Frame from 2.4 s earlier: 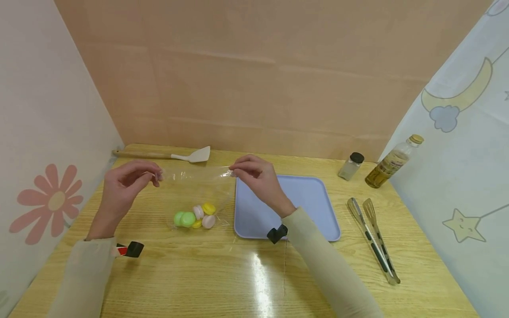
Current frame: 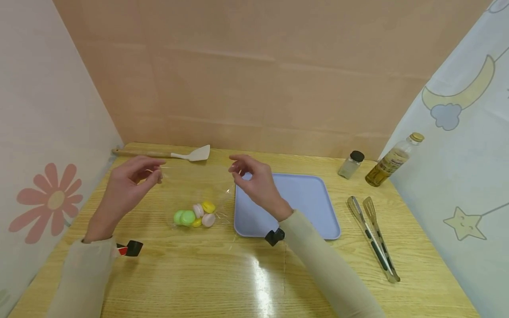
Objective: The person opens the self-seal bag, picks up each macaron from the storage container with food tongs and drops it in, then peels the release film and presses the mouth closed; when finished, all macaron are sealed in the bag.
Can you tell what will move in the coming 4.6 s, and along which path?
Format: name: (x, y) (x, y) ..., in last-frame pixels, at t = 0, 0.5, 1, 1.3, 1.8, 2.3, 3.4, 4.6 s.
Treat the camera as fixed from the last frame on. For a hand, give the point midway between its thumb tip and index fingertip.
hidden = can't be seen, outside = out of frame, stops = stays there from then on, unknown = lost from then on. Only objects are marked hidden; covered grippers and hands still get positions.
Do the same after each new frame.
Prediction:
left hand: (161, 171) (166, 176) (167, 177) (167, 176) (175, 177) (168, 174) (167, 176) (177, 180)
right hand: (233, 166) (231, 169) (227, 175) (228, 175) (221, 179) (227, 176) (223, 176) (207, 180)

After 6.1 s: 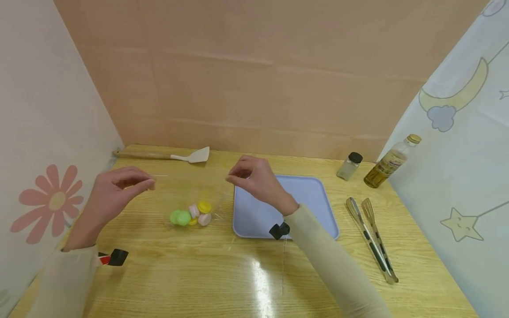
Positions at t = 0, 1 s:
left hand: (152, 184) (160, 174)

